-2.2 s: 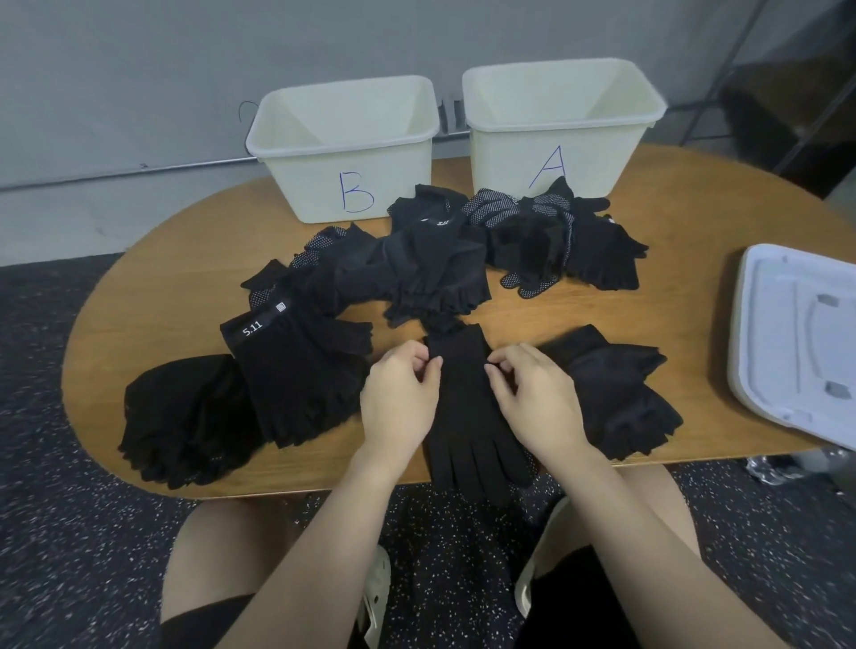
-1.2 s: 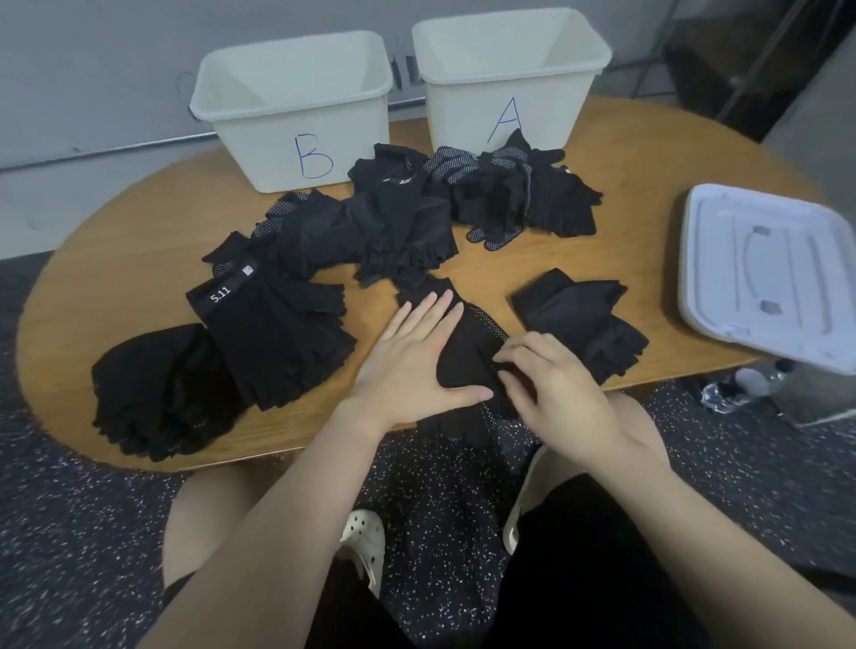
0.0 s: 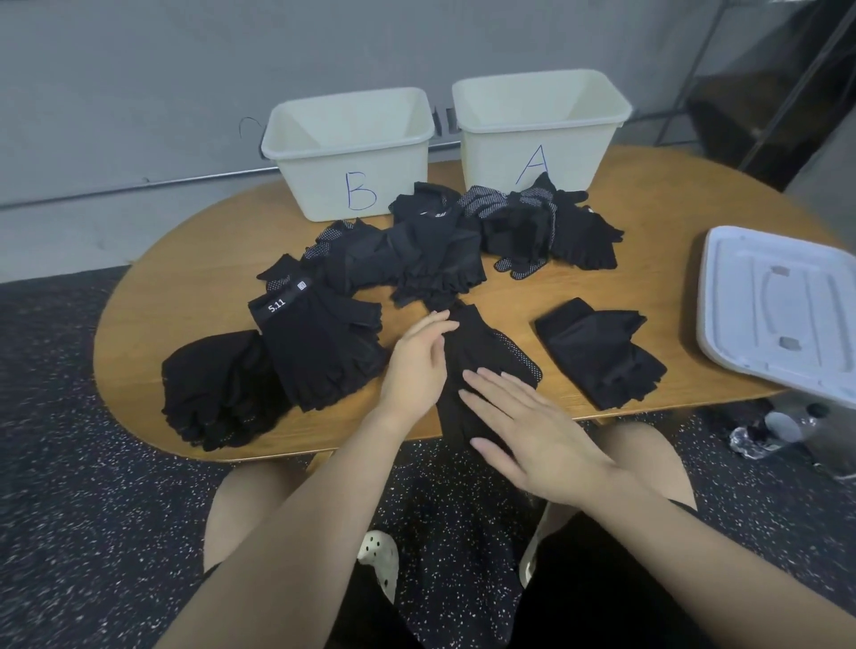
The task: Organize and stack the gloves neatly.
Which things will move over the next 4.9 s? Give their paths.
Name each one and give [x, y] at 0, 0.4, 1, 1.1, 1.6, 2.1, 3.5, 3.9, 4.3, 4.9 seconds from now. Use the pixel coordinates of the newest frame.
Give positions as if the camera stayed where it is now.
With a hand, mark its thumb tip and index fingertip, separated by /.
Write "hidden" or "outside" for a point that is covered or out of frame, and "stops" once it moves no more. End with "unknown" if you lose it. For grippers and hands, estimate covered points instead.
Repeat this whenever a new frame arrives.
black full-finger knit glove: [468, 375] [461, 372] [462, 367] [462, 367] [459, 366] [469, 365] [491, 399] [480, 389] [484, 391] [489, 392]
left hand: [435, 339]/[453, 324] [445, 332]/[445, 312] [446, 331]/[444, 308] [448, 331]/[445, 317] [455, 309]/[451, 307] [457, 306]/[452, 303] [475, 398]/[474, 382] [469, 404]/[452, 359] [459, 377]/[452, 355] [482, 377]/[475, 369]
right hand: [475, 434]/[466, 387] [463, 407]/[463, 355] [463, 407]/[463, 356] [463, 406]/[464, 356] [457, 377]/[447, 337] [467, 449]/[440, 406] [507, 393]/[500, 357] [496, 399]/[498, 352] [494, 399]/[519, 349] [500, 387]/[485, 357]

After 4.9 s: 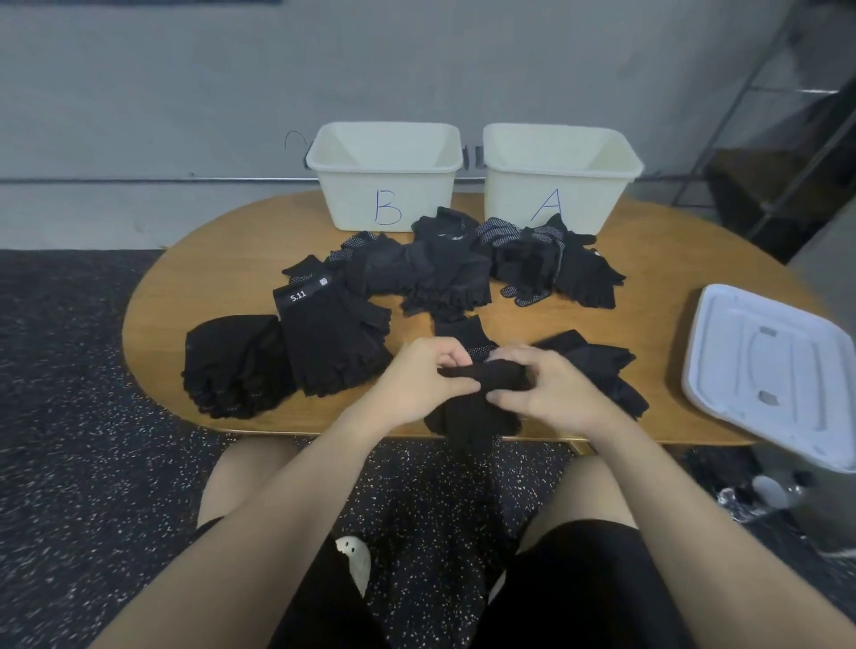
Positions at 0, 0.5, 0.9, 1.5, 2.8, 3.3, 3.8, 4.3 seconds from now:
black full-finger knit glove: [479, 401] [366, 381] [254, 382] [237, 348] [249, 368] [232, 361] stops
left hand: [474, 386]/[468, 377] [331, 378]/[332, 357] [202, 371]/[210, 360] [184, 315]/[194, 327] [213, 347]/[221, 318] [316, 340]/[325, 298] [462, 298]/[458, 268] [444, 252]/[439, 255]
right hand: [489, 397]/[479, 368] [377, 356]/[370, 349] [247, 368]/[241, 357] [234, 321]/[227, 321] [227, 364]/[248, 323] [416, 333]/[422, 298] [496, 318]/[494, 295] [487, 271]/[485, 255]

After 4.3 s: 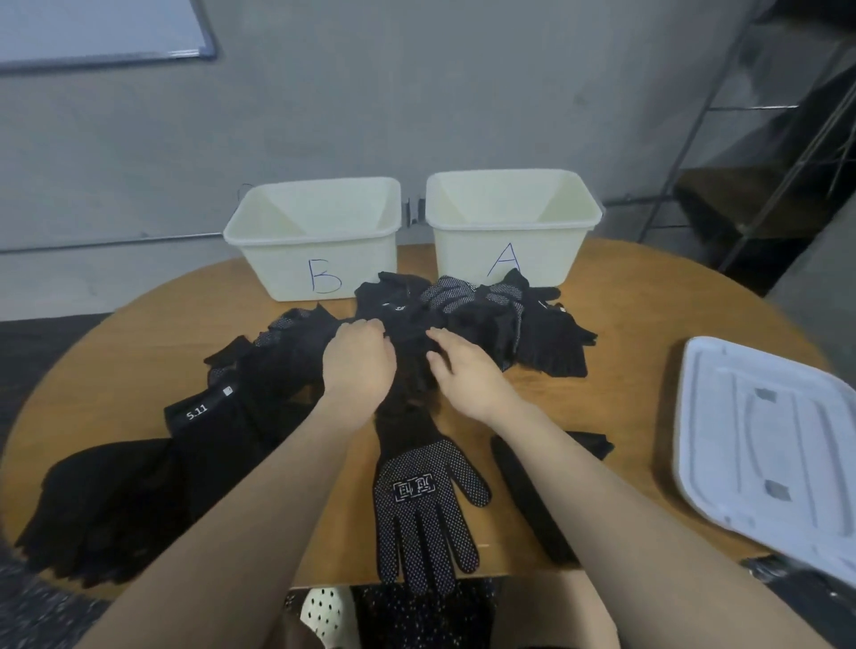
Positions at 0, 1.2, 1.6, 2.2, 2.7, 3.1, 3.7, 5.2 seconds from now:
plain black fingerless glove: [411, 355] [454, 364] [545, 433] [546, 472] [555, 477] [558, 458] [554, 470] [554, 470]
black fingerless glove with 5.11 logo: [552, 339] [552, 339] [552, 339] [552, 339] [552, 339] [552, 339] [552, 339] [590, 311]
left hand: [381, 332]/[378, 333] [425, 350]/[440, 336] [512, 447]/[518, 439] [509, 481]/[490, 458] [553, 499]/[546, 438] [564, 485]/[551, 423] [538, 356]/[536, 331] [571, 274]/[578, 275]
right hand: [432, 352]/[430, 329] [488, 362]/[482, 355] [591, 431]/[581, 424] [578, 447]/[572, 455] [579, 501]/[588, 454] [585, 506]/[596, 483] [614, 395]/[618, 401] [620, 262]/[627, 272]

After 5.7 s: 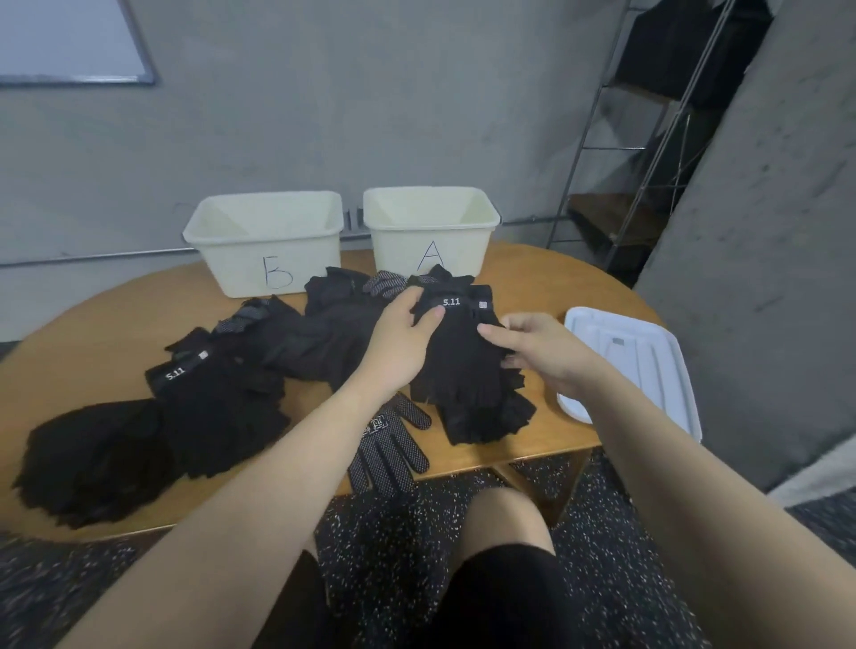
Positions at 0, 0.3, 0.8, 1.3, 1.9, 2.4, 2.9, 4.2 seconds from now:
black fingerless glove with 5.11 logo: [461, 348] [458, 374] [475, 397] [474, 404] [478, 401] stops
left hand: [440, 302]/[448, 294] [429, 339]/[433, 345] [438, 370]/[434, 376] [443, 375]/[431, 359] [469, 393]/[467, 355] [466, 379]/[461, 353] [462, 381]/[455, 371] [471, 366]/[456, 363]
right hand: [479, 327]/[488, 351] [471, 348]/[486, 364] [489, 367]/[496, 375] [493, 382]/[498, 382] [491, 401]/[499, 377] [491, 403]/[499, 381] [491, 404]/[499, 384] [495, 397]/[512, 392]

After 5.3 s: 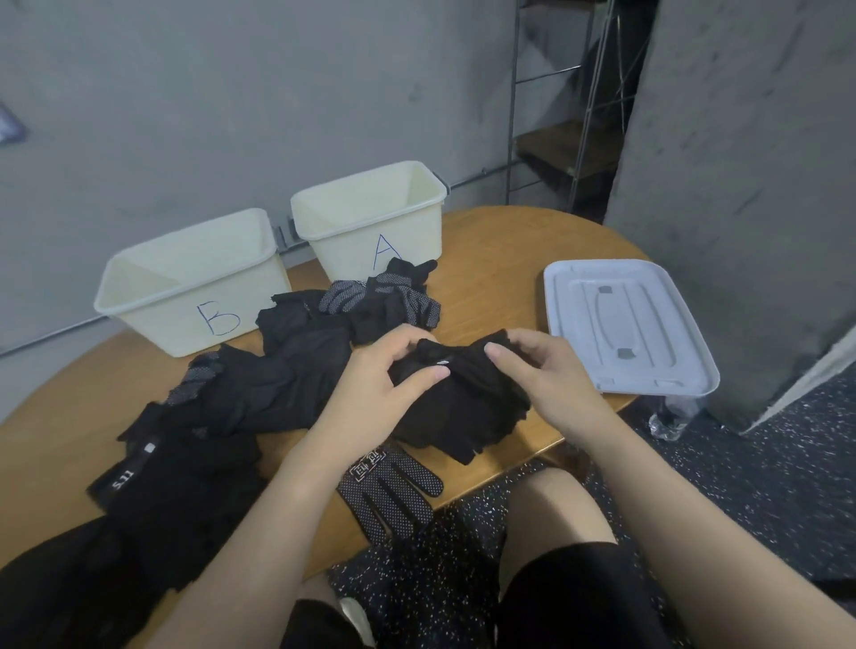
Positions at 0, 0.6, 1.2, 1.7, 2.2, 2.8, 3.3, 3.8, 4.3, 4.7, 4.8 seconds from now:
black fingerless glove with 5.11 logo: [457, 397] [294, 491] [152, 568] [121, 516] [148, 506] [148, 511] [177, 508] [175, 503] [184, 510] stops
left hand: [442, 369]/[441, 355] [261, 457]/[271, 429] [158, 561]/[165, 531] [119, 554]/[140, 546] [129, 555]/[139, 563] [157, 512]/[117, 452] [200, 514]/[142, 453] [187, 504]/[134, 447] [251, 453]/[226, 402] [270, 397]/[275, 349] [275, 394]/[281, 352]
right hand: [490, 343]/[479, 356] [340, 423]/[371, 424] [152, 496]/[160, 503] [128, 459]/[129, 464] [152, 453]/[160, 454] [168, 472]/[142, 427] [196, 486]/[185, 438] [183, 475]/[179, 428] [313, 385]/[330, 367] [311, 382]/[326, 370] [316, 377]/[324, 373]

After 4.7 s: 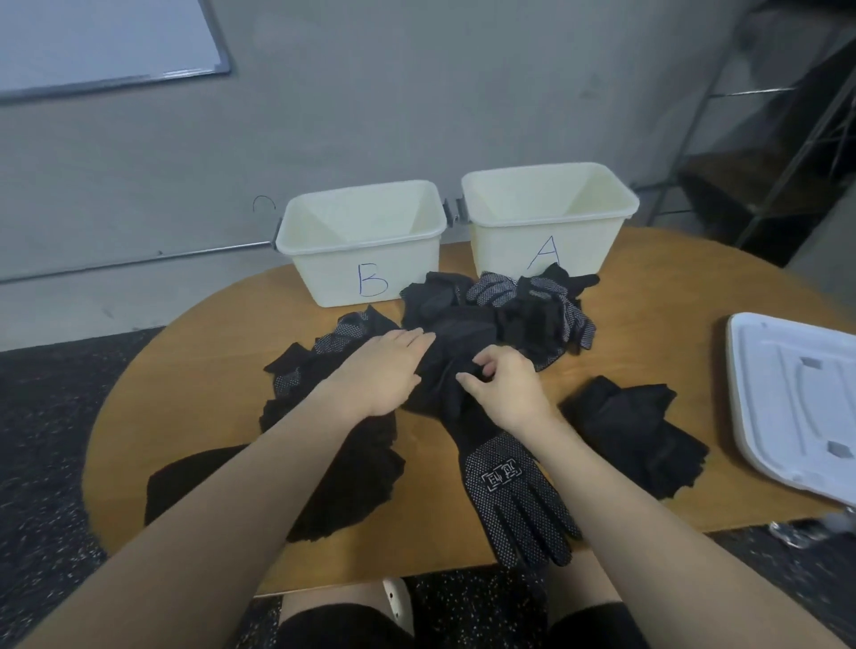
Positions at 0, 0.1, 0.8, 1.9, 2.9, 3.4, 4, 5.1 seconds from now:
plain black fingerless glove: [457, 355] [457, 352] [491, 330] [689, 404] [674, 448] [649, 427] [659, 439] [654, 445]
left hand: [420, 375]/[431, 329] [423, 374]/[434, 333] [419, 313]/[418, 306] [669, 352]/[666, 361] [644, 389]/[641, 398] [613, 371]/[596, 382] [634, 439]/[656, 412] [640, 444]/[643, 394]
right hand: [460, 372]/[474, 364] [466, 369]/[473, 367] [527, 293]/[534, 298] [709, 379]/[664, 383] [666, 418]/[660, 419] [663, 418]/[660, 405] [672, 423]/[677, 413] [681, 493]/[679, 438]

